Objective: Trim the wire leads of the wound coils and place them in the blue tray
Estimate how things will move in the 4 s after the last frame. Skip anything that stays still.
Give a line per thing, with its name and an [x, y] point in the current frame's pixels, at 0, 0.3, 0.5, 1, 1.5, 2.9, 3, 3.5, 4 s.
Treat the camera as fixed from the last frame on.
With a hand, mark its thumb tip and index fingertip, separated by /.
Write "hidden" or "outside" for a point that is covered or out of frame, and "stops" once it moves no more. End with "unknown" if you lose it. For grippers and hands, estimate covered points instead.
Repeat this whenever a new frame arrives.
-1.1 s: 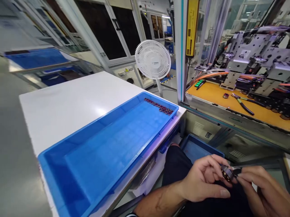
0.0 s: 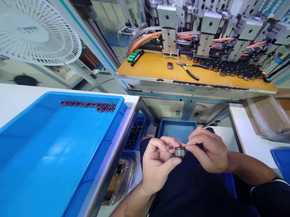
copper-wound stator coil: [180, 152] [176, 145] [174, 145] [175, 146] [182, 150] [177, 144] [177, 144] [178, 151] [163, 144]
left hand: [180, 159]/[166, 153] [178, 153]/[170, 146] [177, 154]/[170, 150] [177, 156]/[170, 152] [176, 155]/[172, 154] [176, 150]/[178, 141] [176, 150]/[179, 142] [177, 157]/[182, 150] [160, 149]/[163, 144]
right hand: [189, 144]/[188, 152] [180, 150]/[185, 153] [177, 154]/[185, 156] [180, 158]/[175, 152] [188, 162]/[177, 152] [202, 146]/[200, 147] [204, 141]/[203, 143] [186, 147]/[192, 155] [181, 72]/[184, 64]

